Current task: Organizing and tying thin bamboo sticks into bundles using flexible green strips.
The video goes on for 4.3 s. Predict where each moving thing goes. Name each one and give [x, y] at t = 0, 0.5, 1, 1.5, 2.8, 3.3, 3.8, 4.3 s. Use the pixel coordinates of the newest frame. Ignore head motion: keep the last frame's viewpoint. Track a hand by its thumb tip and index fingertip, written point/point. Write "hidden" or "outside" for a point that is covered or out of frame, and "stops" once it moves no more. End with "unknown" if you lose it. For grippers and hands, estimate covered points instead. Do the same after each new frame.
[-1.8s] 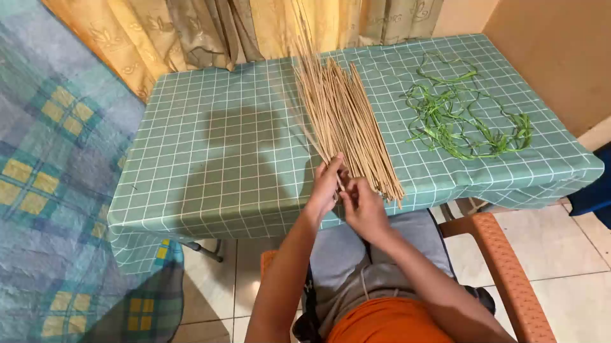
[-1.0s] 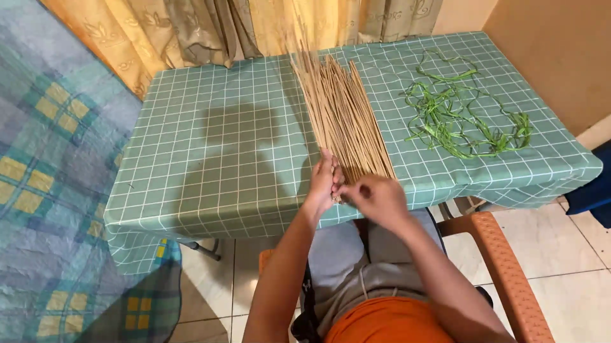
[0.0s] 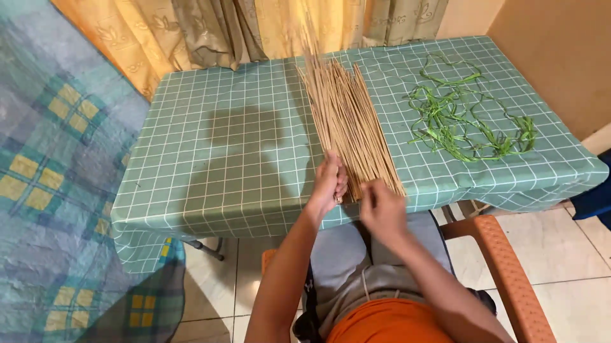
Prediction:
left hand: [328, 149]/[342, 165] [318, 148]/[340, 166] [313, 150]/[336, 167] [315, 150]/[335, 168] [322, 149]/[341, 165] [323, 147]/[337, 165] [311, 148]/[338, 166] [307, 151]/[336, 166]
right hand: [365, 188]/[365, 192] [341, 213]/[344, 200] [379, 181]/[394, 181] [404, 170]/[405, 173] [365, 186]/[367, 189] [338, 212]/[339, 199] [364, 184]/[377, 186] [393, 167]/[392, 170]

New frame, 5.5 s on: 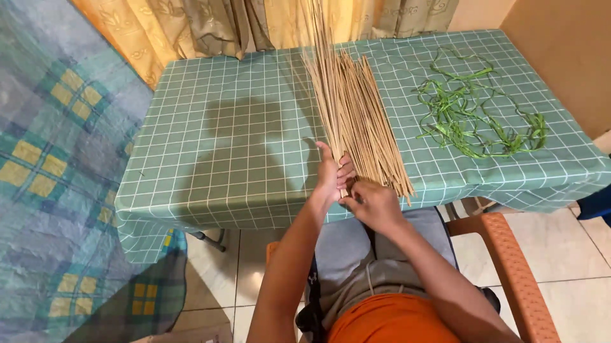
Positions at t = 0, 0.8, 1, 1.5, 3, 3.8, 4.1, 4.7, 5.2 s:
bundle of thin bamboo sticks: [328, 107] [324, 112] [328, 111] [324, 109] [328, 106] [369, 110] [378, 111] [379, 121] [384, 111]
left hand: [314, 141]/[343, 163] [312, 142]/[339, 162] [314, 142]/[341, 163] [312, 142]/[337, 165] [320, 133]/[350, 158] [411, 161]/[404, 183] [402, 183]/[407, 191] [400, 192]/[396, 202] [372, 168]/[382, 172]
right hand: [342, 202]/[355, 200] [349, 195]/[358, 202] [353, 195]/[361, 207] [388, 170]/[395, 173] [407, 195]/[392, 192] [419, 182]/[405, 177] [377, 145]/[416, 108] [372, 105]/[375, 126] [368, 98]/[373, 116]

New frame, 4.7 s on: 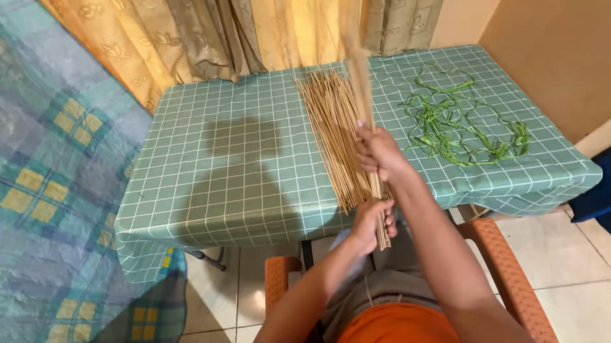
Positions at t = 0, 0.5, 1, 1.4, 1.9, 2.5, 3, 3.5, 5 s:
bundle of thin bamboo sticks: [368, 133] [371, 124] [374, 118] [322, 116] [317, 124] [316, 125] [315, 126] [317, 123] [306, 133]
single thin bamboo stick: hidden hidden hidden hidden hidden [372, 133] [414, 97] [325, 133] hidden
left hand: [393, 200]/[389, 211] [364, 178]/[374, 182] [357, 167]/[369, 178] [321, 151]/[331, 159] [321, 152]/[331, 160] [320, 154]/[331, 161] [319, 154]/[331, 160] [334, 153]/[339, 164] [304, 151]/[324, 169]
right hand: [359, 119]/[363, 139] [355, 113]/[361, 130] [365, 124]/[367, 123] [377, 178]/[384, 181] [375, 182]/[384, 161] [389, 177]/[388, 163] [406, 160]/[415, 139] [354, 184]/[351, 174] [338, 223]/[340, 217]

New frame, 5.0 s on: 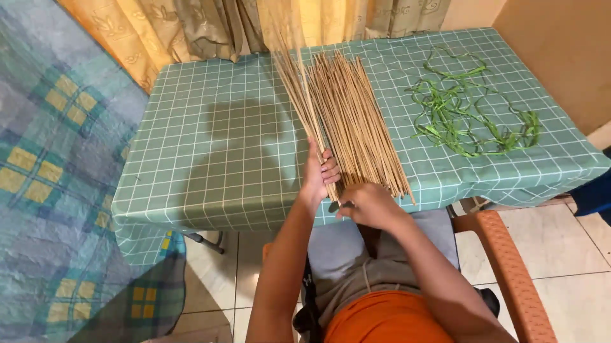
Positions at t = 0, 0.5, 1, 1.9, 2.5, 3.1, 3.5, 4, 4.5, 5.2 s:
bundle of thin bamboo sticks: [308, 119] [315, 117] [318, 117] [319, 115] [323, 114] [326, 115] [319, 118] [310, 121] stops
few thin bamboo sticks: hidden hidden hidden [399, 86] [352, 119] hidden hidden hidden hidden hidden
left hand: [306, 137]/[326, 157] [315, 137]/[334, 159] [315, 139]/[335, 158] [320, 139]/[337, 159] [331, 141]/[344, 158] [350, 146]/[341, 158] [336, 140]/[338, 161] [336, 143]/[329, 163] stops
right hand: [339, 213]/[341, 207] [339, 205]/[345, 197] [383, 168]/[390, 167] [418, 160]/[420, 139] [377, 177]/[372, 143] [346, 187]/[346, 163] [347, 215]/[343, 165] [349, 218]/[349, 181] [345, 213]/[350, 185] [348, 211]/[351, 179]

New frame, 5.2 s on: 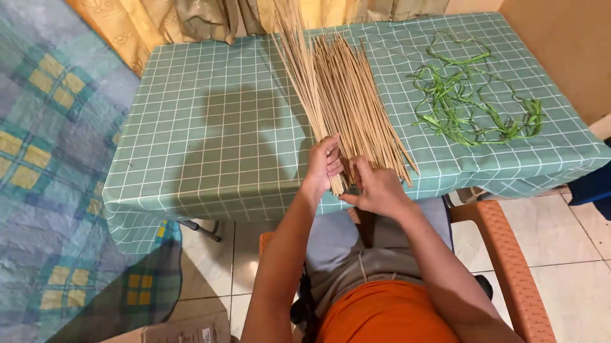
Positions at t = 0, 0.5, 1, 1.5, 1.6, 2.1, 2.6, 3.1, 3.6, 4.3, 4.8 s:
bundle of thin bamboo sticks: [311, 105] [313, 105] [314, 105] [318, 97] [319, 97] [315, 93] [320, 94] [318, 95] [318, 95] [310, 102] [312, 106]
single thin bamboo stick: hidden hidden hidden hidden hidden hidden [385, 105] [392, 97] [344, 109] hidden hidden
left hand: [340, 133]/[329, 149] [337, 134]/[329, 149] [337, 131]/[330, 147] [343, 134]/[335, 152] [343, 135]/[337, 151] [340, 134]/[333, 150] [345, 131]/[348, 147] [346, 130]/[353, 141] [346, 129]/[349, 139] [330, 123]/[334, 147] [342, 134]/[332, 151]
right hand: [347, 200]/[351, 167] [347, 205]/[347, 178] [343, 193]/[350, 180] [336, 199]/[342, 185] [337, 199]/[343, 183] [372, 167]/[383, 159] [398, 152]/[399, 155] [414, 138]/[412, 135] [367, 155]/[369, 152] [348, 210]/[349, 194] [344, 199]/[355, 192]

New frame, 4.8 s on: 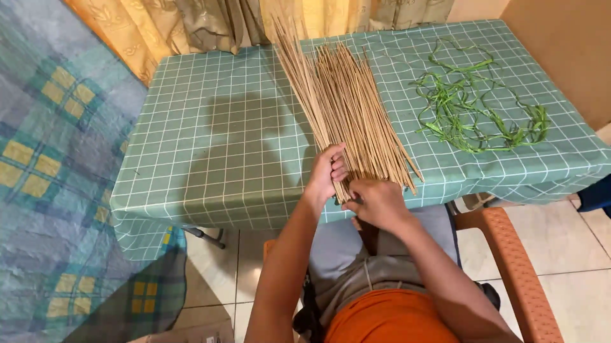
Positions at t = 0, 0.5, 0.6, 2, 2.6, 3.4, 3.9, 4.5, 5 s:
few thin bamboo sticks: hidden hidden hidden [378, 86] [320, 126] hidden hidden hidden hidden
left hand: [344, 142]/[334, 158] [345, 143]/[337, 158] [346, 143]/[337, 159] [330, 134]/[345, 152] [344, 138]/[345, 155] [343, 138]/[333, 161] [345, 139]/[334, 160] stops
right hand: [346, 206]/[357, 200] [354, 184]/[371, 180] [364, 185]/[374, 174] [405, 154]/[405, 145] [354, 185]/[351, 175] [348, 212]/[354, 206] [350, 213]/[359, 205] [350, 204]/[365, 203] [345, 206]/[362, 206]

